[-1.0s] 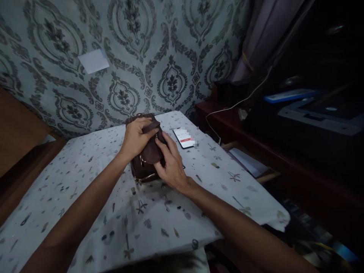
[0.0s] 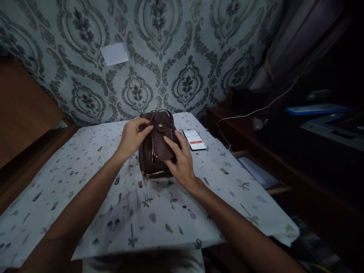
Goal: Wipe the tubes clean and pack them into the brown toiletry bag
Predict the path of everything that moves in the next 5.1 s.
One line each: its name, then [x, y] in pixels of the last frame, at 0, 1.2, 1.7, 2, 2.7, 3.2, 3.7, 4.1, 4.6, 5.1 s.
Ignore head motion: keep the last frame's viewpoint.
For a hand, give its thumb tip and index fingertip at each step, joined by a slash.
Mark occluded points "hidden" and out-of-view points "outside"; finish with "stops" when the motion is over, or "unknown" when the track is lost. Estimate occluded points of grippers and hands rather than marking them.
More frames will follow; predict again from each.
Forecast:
left hand: [152, 127]/[152, 127] [152, 135]/[154, 137] [153, 144]/[157, 143] [170, 137]/[172, 124] [169, 138]/[170, 127] [174, 131]/[171, 127] [170, 127]/[168, 129] [172, 134]/[170, 137] [166, 145]/[167, 128] [169, 161]/[173, 148]
right hand: [163, 154]/[163, 137] [162, 156]/[153, 146] [165, 157]/[161, 139] [172, 154]/[181, 137] [175, 149]/[175, 133] [170, 149]/[176, 131] [163, 148]/[177, 132] [162, 149]/[176, 132] [171, 137]/[171, 127] [160, 108]/[161, 113]

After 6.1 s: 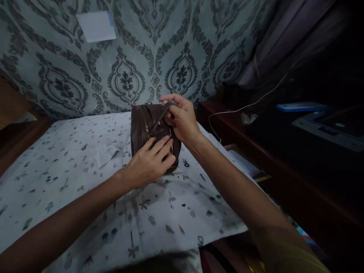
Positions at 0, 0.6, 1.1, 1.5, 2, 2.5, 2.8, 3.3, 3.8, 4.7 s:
brown toiletry bag: [155, 136] [154, 138] [152, 138] [155, 138] [156, 141] [158, 143] stops
left hand: [168, 158]/[168, 157] [166, 159]/[166, 158] [166, 160]/[165, 159] [158, 165]/[161, 165] [159, 154]/[158, 129] [158, 150]/[170, 126] [158, 146]/[170, 127] [147, 144]/[158, 139] [153, 140]/[156, 136] [150, 159]/[157, 157]
right hand: [161, 104]/[161, 101] [164, 113]/[162, 109] [167, 132]/[160, 131] [166, 157]/[156, 146] [165, 159]/[155, 147] [165, 160]/[155, 150] [167, 163]/[157, 154] [178, 154]/[174, 153] [178, 153]/[179, 156] [171, 167]/[167, 167]

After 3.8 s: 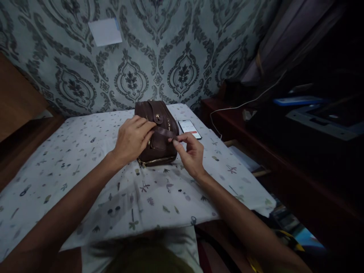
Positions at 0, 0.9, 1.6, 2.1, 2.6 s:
left hand: [153, 129]/[155, 127] [150, 144]/[156, 143] [142, 118]/[132, 106] [143, 113]/[138, 108] unknown
right hand: [174, 140]/[175, 143] [168, 153]/[164, 153] [164, 114]/[166, 106] [161, 110]/[163, 102] [174, 115]/[169, 114]

